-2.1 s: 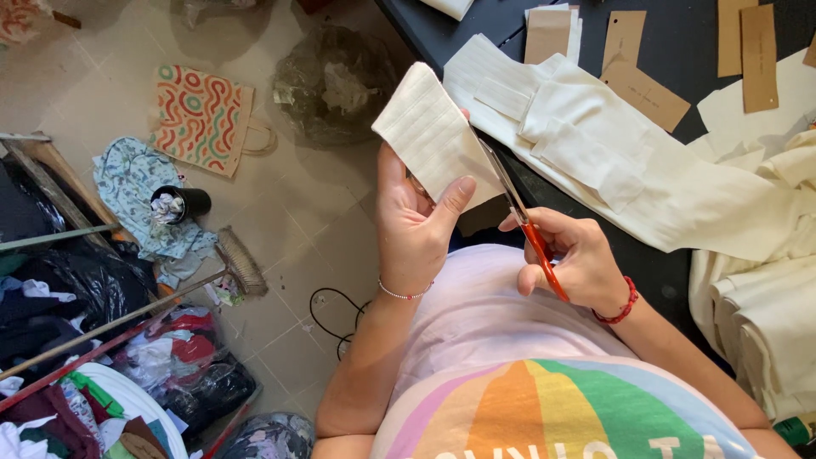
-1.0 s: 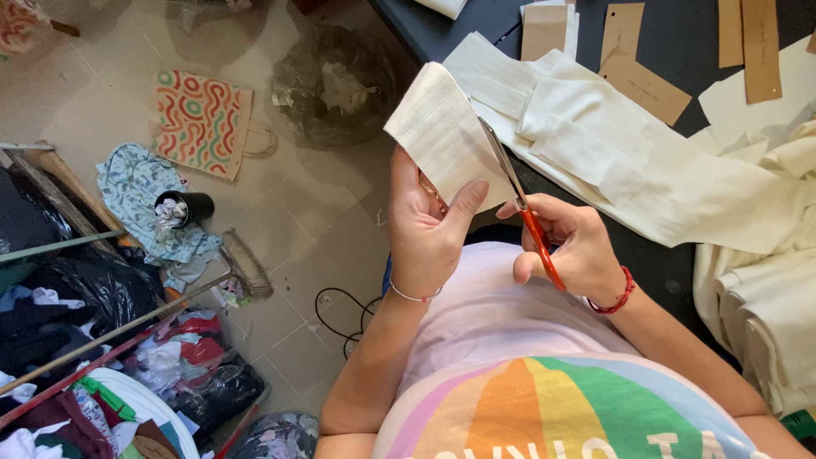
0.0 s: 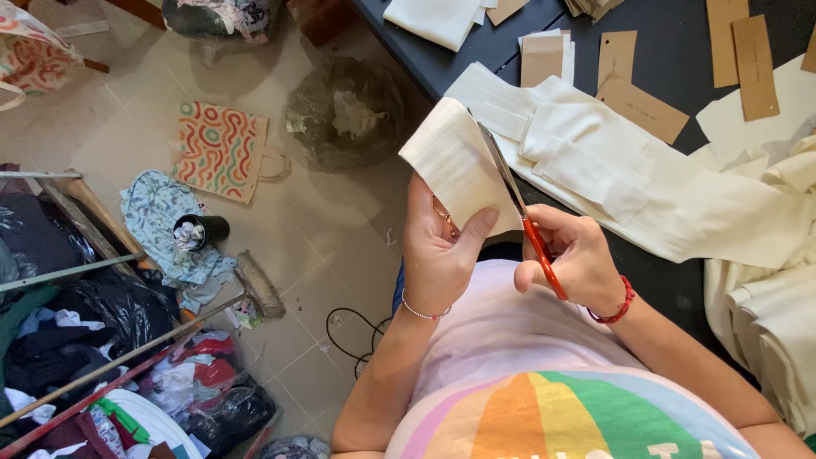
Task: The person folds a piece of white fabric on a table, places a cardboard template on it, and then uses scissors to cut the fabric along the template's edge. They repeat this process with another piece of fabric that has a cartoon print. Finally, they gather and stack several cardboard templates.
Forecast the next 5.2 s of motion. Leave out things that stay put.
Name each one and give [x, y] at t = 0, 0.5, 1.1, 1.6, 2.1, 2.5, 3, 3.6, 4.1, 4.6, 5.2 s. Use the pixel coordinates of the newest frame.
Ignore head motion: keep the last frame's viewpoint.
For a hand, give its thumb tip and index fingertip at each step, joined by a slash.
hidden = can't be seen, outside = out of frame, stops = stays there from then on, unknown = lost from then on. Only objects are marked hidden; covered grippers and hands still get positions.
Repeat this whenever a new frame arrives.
red-handled scissors: [525, 217] [525, 214] [523, 204] [516, 205] [516, 200] [523, 195] [530, 168] [470, 189] [461, 244] stops
small cream fabric piece: [459, 166] [459, 164] [464, 162] [446, 148] [452, 153] [450, 158] [442, 180] [370, 203] [345, 184] [356, 184] [353, 181]
left hand: [488, 209]/[446, 157] [492, 205]/[450, 147] [494, 207]/[456, 150] [476, 182]/[446, 143] [485, 188]/[448, 143] [477, 190]/[441, 146] [450, 185]/[441, 155] [388, 215]/[355, 168] [344, 186]/[317, 156] [351, 186]/[345, 166] [347, 186]/[339, 164]
right hand: [508, 283]/[507, 225] [506, 274]/[512, 230] [506, 260]/[512, 208] [499, 268]/[501, 218] [499, 262]/[504, 206] [504, 251]/[510, 205] [486, 222]/[505, 186] [445, 241]/[448, 209] [464, 307]/[451, 261] stops

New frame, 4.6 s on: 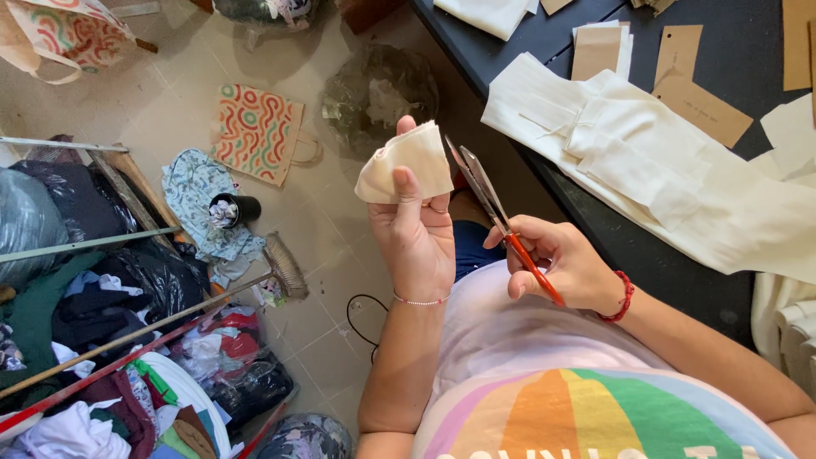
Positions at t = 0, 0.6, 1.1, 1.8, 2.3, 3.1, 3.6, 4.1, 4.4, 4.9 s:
red-handled scissors: [506, 231] [503, 236] [503, 238] [492, 209] [492, 195] [499, 189] [522, 169] [600, 135] [615, 144] [659, 167]
small cream fabric piece: [405, 166] [402, 162] [398, 162] [418, 160] [427, 151] [435, 154] [439, 152] [470, 169] [487, 175] [583, 206]
left hand: [401, 167]/[396, 146] [397, 166]/[390, 144] [393, 162]/[385, 142] [435, 158]/[417, 132] [446, 144]/[427, 122] [456, 150]/[435, 125] [462, 153]/[444, 125] [462, 170]/[443, 133] [425, 171]/[426, 146] [481, 161]/[486, 149]
right hand: [503, 296]/[489, 249] [499, 297]/[485, 254] [500, 298]/[488, 253] [479, 272]/[479, 229] [477, 252]/[482, 215] [483, 243]/[485, 203] [507, 218]/[501, 194] [537, 184]/[569, 160] [557, 193]/[584, 173] [610, 218]/[626, 200]

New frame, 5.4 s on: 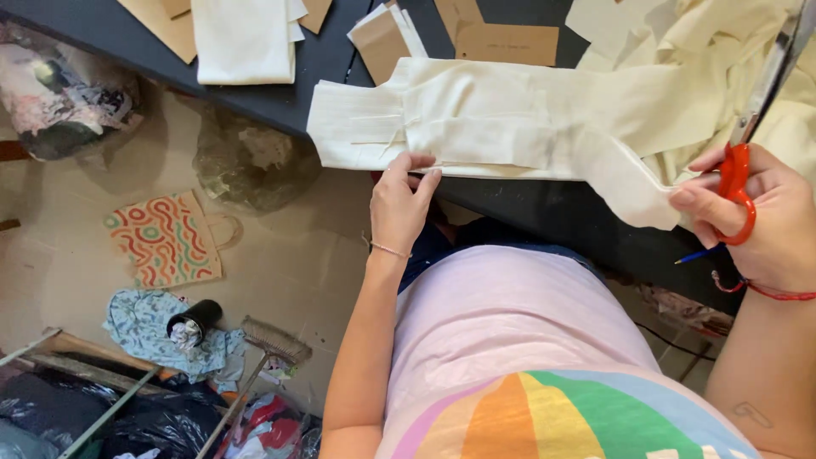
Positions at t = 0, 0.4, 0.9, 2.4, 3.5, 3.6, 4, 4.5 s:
red-handled scissors: [741, 138] [767, 107] [756, 85] [454, 197] [360, 268] [358, 251] [348, 216] [338, 257]
small cream fabric piece: [631, 185] [653, 181] [645, 157] [398, 231] [348, 362] [352, 360] [349, 339] [298, 324]
left hand: [436, 173]/[433, 166] [455, 145]/[448, 147] [447, 133]/[439, 137] [323, 232]/[383, 191] [294, 391]/[303, 414] [323, 407]/[327, 432] [304, 393]/[342, 434] [232, 360]/[238, 348]
right hand: [676, 188]/[698, 171] [700, 157]/[721, 147] [689, 137]/[711, 125] [436, 261]/[449, 233] [366, 317]/[364, 288] [359, 306]/[360, 272] [345, 263]/[344, 243] [350, 313]/[353, 286]

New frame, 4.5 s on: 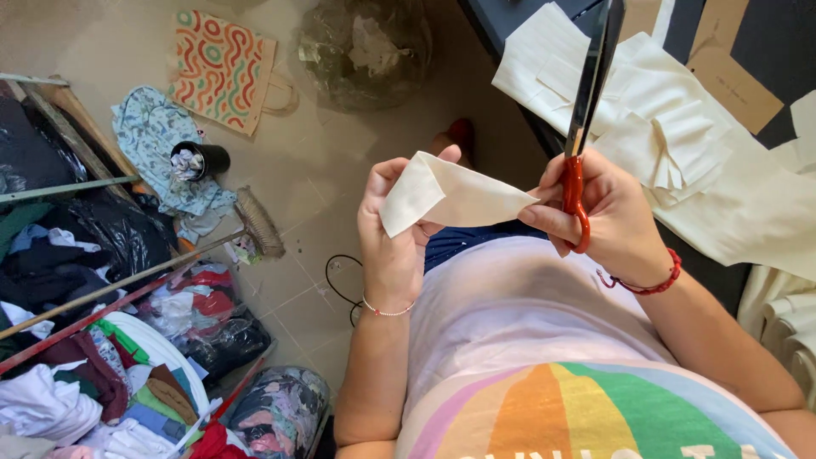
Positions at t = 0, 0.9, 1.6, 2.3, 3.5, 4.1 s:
red-handled scissors: [574, 150] outside [723, 329] [720, 314] [777, 339] [777, 339]
small cream fabric piece: [453, 194] [699, 145] [665, 150] [665, 150] [671, 153] [691, 153]
long cream fabric stack: [669, 147] [669, 147] [669, 147] [669, 147] [686, 165] [710, 168]
left hand: [412, 178]/[414, 173] [691, 125]/[694, 116] [578, 86]/[559, 52] [601, 110]/[595, 91] [552, 74]/[515, 64] [563, 83]/[530, 68]
right hand: [524, 213]/[547, 190] [785, 260]/outside [710, 368]/[718, 329] [701, 349]/[720, 320] outside outside

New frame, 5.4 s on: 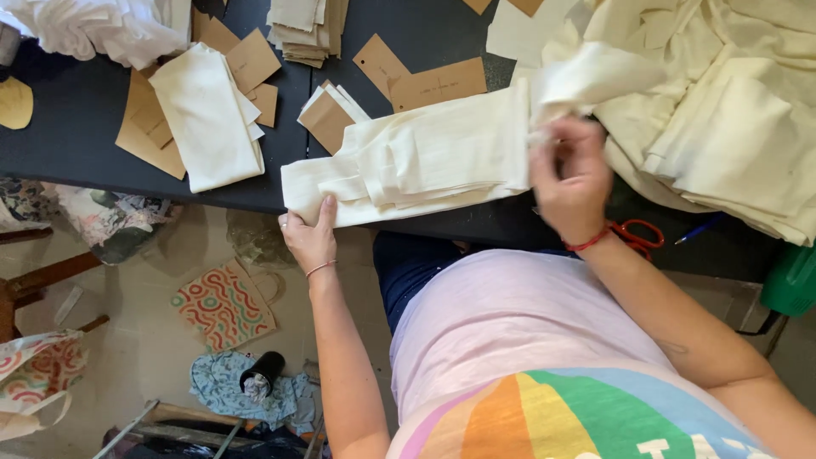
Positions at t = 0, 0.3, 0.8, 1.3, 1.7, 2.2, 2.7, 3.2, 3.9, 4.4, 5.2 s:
long cream fabric stack: [446, 153] [441, 155] [421, 156] [467, 154] [537, 151] outside outside outside outside outside hidden
cream fabric with cartoon print: hidden hidden hidden outside outside outside outside [649, 108] [513, 151] [553, 131] [543, 199]
left hand: [333, 201]/[310, 207] [332, 203]/[309, 209] [330, 202]/[312, 209] [423, 177]/[405, 172] [515, 159]/[494, 148] [645, 66]/[640, 47] outside [696, 152]/[670, 51] [516, 135]/[512, 109] [545, 135]/[559, 93] [362, 242]/[381, 238]
right hand: [539, 144]/[554, 128] [556, 133]/[561, 127] [480, 164]/[484, 156] [523, 130]/[532, 123] [576, 159]/[583, 140] outside [776, 91]/outside [639, 118]/[641, 135] outside [613, 202]/[663, 133] [677, 152]/[721, 145]

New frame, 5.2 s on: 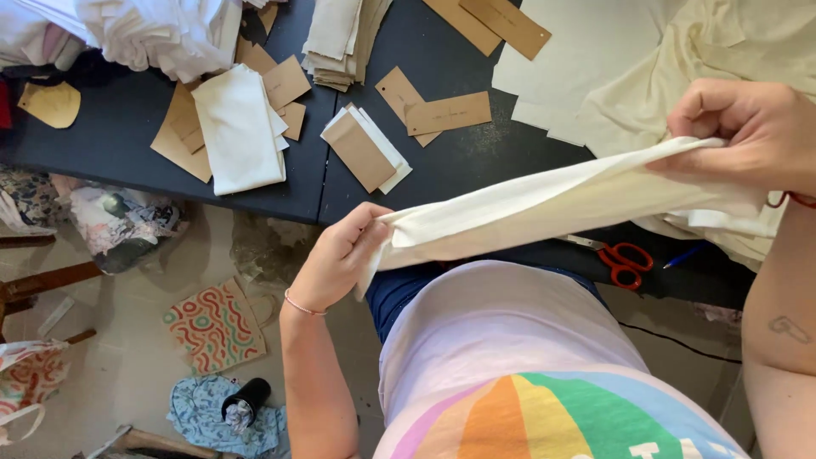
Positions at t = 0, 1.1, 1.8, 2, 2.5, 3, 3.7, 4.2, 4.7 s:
cream fabric with cartoon print: [542, 204] [470, 209] [470, 208] [466, 208] [468, 212] [476, 229] [294, 202] [259, 172] [248, 167]
left hand: [384, 225]/[399, 226] [362, 239]/[360, 239] [358, 239]/[352, 231] [343, 241]/[340, 219] [378, 217]/[362, 210] [329, 228]/[328, 222] [190, 134]/[178, 124] [243, 89]/[236, 69] [222, 74]/[202, 64]
right hand: [653, 160]/[688, 154] [589, 193]/[576, 205] [598, 208]/[581, 213] [599, 210]/[589, 221] [518, 190]/[525, 164] [578, 225]/[573, 219] [367, 250]/[371, 242] [274, 247]/[271, 246] [268, 241]/[276, 251]

